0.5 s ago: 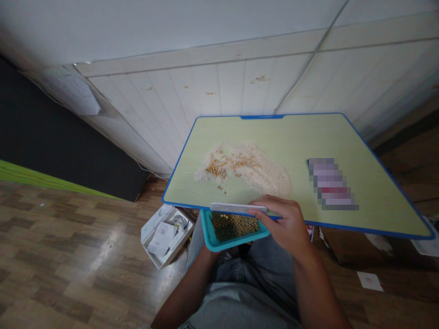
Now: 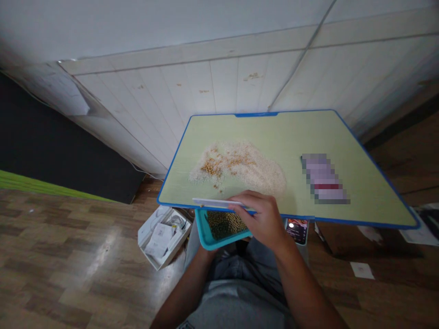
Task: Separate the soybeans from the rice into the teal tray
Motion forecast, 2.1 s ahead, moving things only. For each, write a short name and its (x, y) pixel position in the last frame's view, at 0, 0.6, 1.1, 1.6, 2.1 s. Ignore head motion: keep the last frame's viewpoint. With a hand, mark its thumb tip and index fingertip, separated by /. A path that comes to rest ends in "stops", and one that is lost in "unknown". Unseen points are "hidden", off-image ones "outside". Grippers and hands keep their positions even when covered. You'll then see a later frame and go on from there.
flat white scraper card: (219, 204) (225, 192) (249, 173) (249, 170) (242, 170)
right hand: (230, 203)/(223, 207) (236, 195)/(230, 196) (257, 177)/(253, 179) (258, 176)/(252, 175) (252, 174)/(244, 174)

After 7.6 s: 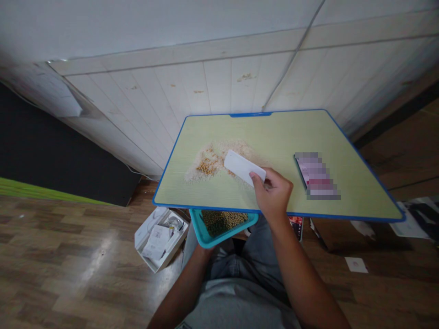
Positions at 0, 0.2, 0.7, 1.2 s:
flat white scraper card: (245, 168) (244, 167) (234, 176) (220, 193)
right hand: (253, 172)/(249, 176) (252, 172)/(248, 176) (242, 178)/(240, 184) (228, 193)/(223, 195)

